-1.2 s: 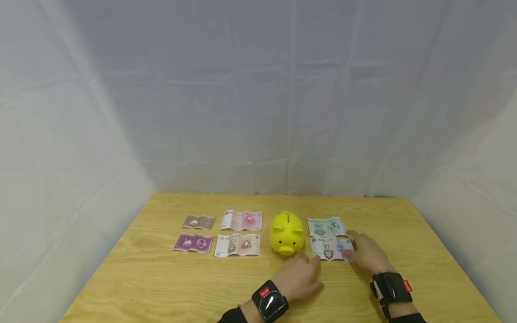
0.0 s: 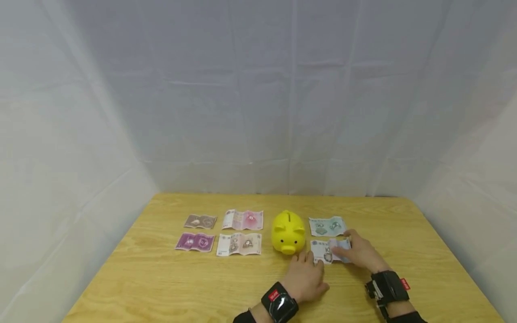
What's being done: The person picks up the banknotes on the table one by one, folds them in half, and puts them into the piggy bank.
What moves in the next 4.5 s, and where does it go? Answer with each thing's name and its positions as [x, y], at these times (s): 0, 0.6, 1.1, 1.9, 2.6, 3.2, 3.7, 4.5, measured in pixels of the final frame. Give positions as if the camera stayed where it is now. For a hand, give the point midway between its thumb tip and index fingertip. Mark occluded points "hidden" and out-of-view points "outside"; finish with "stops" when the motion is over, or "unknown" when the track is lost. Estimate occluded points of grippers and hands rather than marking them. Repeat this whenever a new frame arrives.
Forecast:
blue-purple banknote: [332, 251] [334, 239] [337, 236] [332, 235] [334, 226] [332, 225] [328, 229] [327, 229]
left hand: [316, 273] [318, 260] [314, 244] [315, 233] [309, 222] [315, 227] [313, 230] [310, 229]
right hand: [329, 239] [330, 239] [330, 234] [320, 232] [327, 219] [325, 221] [314, 225] [313, 222]

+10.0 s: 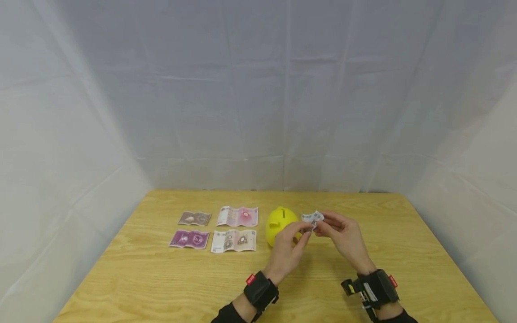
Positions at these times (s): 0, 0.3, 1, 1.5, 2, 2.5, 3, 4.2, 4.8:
blue-purple banknote: [315, 221] [312, 222] [312, 227] [312, 227] [312, 223] [313, 218] [304, 210] [295, 205] [294, 205]
left hand: [304, 227] [302, 223] [302, 228] [301, 228] [298, 225] [297, 225] [290, 217] [279, 213] [278, 213]
right hand: [310, 215] [309, 215] [308, 219] [306, 221] [300, 220] [302, 212] [293, 205] [283, 204] [283, 204]

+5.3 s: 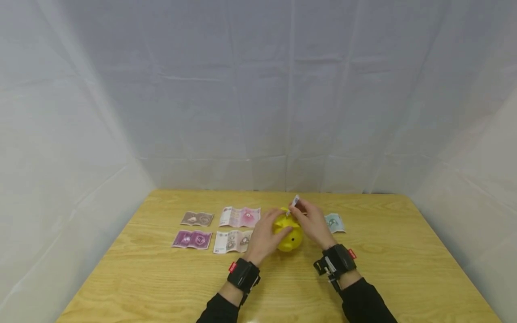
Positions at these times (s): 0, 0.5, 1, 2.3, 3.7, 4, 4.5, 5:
blue-purple banknote: [294, 203] [293, 204] [292, 205] [288, 209] [287, 212] [286, 213] hidden hidden

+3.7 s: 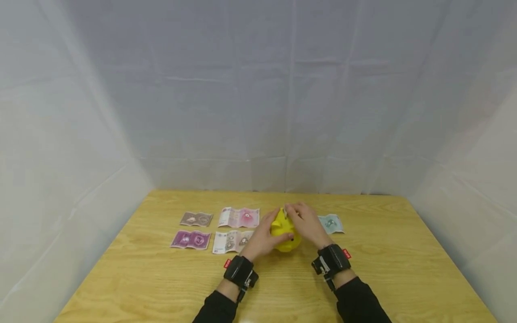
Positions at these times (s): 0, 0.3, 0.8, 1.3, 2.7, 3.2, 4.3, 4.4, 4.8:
right hand: [277, 204] [277, 205] [276, 206] [276, 207] [277, 212] [277, 215] [304, 212] [309, 213] [313, 217]

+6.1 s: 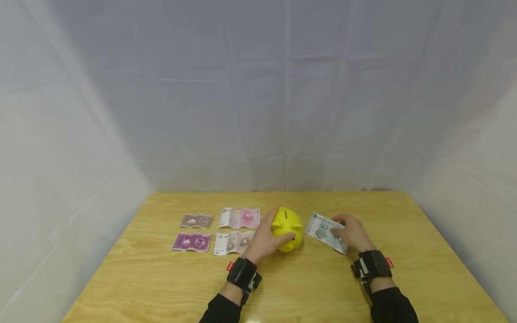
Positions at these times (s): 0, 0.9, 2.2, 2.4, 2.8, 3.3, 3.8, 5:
green banknote: [328, 232] [332, 223] [333, 226] [329, 225] [327, 223] [330, 221] [333, 219] [327, 223]
left hand: [279, 218] [295, 214] [311, 212] [308, 211] [306, 212] [312, 213] stops
right hand: [322, 224] [327, 211] [322, 211] [320, 211] [322, 210] [322, 205] [324, 200] [314, 210]

